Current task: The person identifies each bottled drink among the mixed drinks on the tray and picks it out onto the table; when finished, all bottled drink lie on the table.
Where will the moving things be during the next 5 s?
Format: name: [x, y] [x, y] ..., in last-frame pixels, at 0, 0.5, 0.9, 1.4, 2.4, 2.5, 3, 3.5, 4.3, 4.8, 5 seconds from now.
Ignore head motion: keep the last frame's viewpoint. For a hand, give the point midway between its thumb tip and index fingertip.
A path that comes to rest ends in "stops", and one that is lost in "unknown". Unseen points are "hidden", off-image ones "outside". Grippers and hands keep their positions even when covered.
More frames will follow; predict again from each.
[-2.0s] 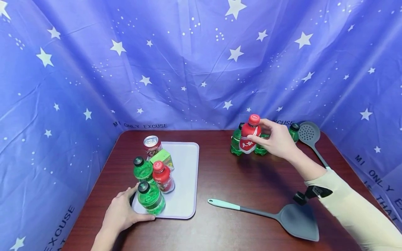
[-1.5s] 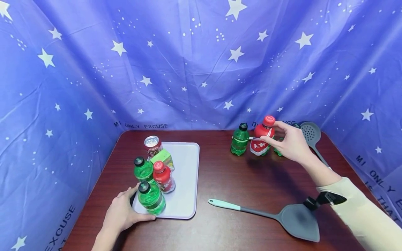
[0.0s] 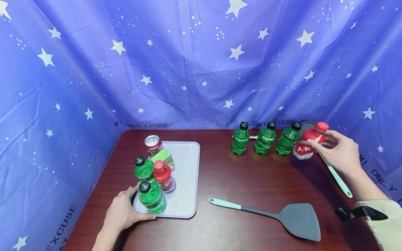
right hand: [319, 139] [323, 135] [323, 133] [321, 133] [321, 133] [321, 133] [332, 114] [310, 95] [245, 99] [213, 116] [202, 123]

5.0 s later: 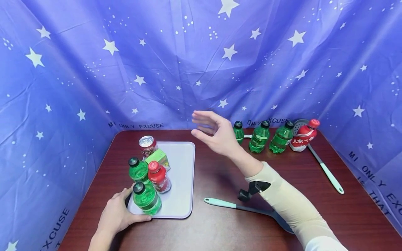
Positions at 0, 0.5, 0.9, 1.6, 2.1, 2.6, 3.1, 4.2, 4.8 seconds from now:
red-labeled bottle with red cap: [159, 178] [159, 178] [159, 178] [159, 178] [159, 178] [159, 178] [159, 178] [179, 157] [199, 148]
right hand: [196, 123] [181, 139] [172, 152] [162, 167] [158, 171] [155, 175] [155, 176] [176, 154] [197, 144]

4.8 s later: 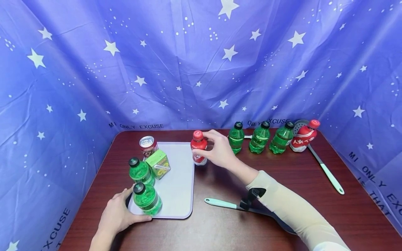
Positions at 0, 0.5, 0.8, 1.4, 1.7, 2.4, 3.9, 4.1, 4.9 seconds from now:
red-labeled bottle with red cap: [199, 149] [211, 146] [221, 144] [233, 144] [237, 144] [244, 149] [239, 154] stops
right hand: [197, 144] [211, 141] [220, 139] [233, 139] [238, 138] [246, 143] [241, 149] [241, 149] [240, 133]

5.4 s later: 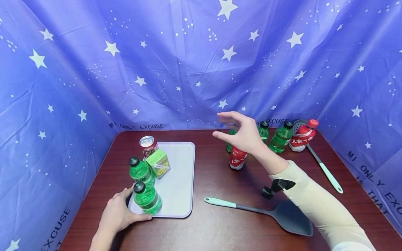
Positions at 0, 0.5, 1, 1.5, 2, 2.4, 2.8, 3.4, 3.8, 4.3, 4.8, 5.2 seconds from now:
green bottle with black cap: [147, 199] [147, 199] [147, 199] [147, 199] [147, 198] [147, 198] [149, 198] [174, 172] [187, 162] [216, 154] [238, 157] [249, 156]
right hand: [219, 125] [188, 142] [162, 173] [146, 192] [144, 198] [143, 197] [145, 196] [171, 172] [184, 161] [216, 151] [240, 152] [255, 156]

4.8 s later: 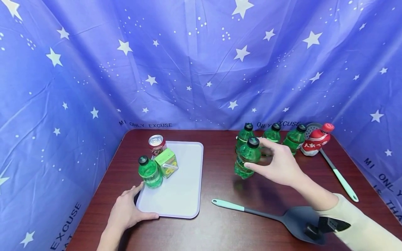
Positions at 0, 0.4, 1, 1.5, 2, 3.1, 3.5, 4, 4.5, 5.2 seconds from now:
green bottle with black cap: [247, 159] [259, 159] [276, 155] [282, 152] [280, 155] [276, 157] stops
right hand: [251, 155] [266, 160] [282, 154] [289, 151] [287, 151] [283, 153] [283, 154] [283, 154] [281, 147] [255, 115]

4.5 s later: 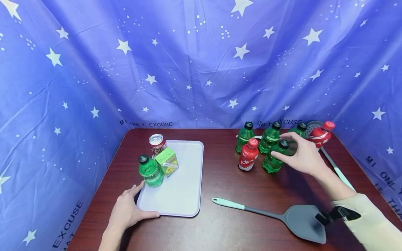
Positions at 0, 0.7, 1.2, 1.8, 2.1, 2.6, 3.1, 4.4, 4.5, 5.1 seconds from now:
green bottle with black cap: [151, 172] [151, 172] [151, 172] [151, 172] [151, 172] [151, 172] [151, 172] [146, 175] [145, 178] [147, 181]
right hand: [281, 146] [255, 113] [218, 107] [178, 121] [161, 141] [146, 159] [145, 166] [142, 177] [141, 179] [140, 183]

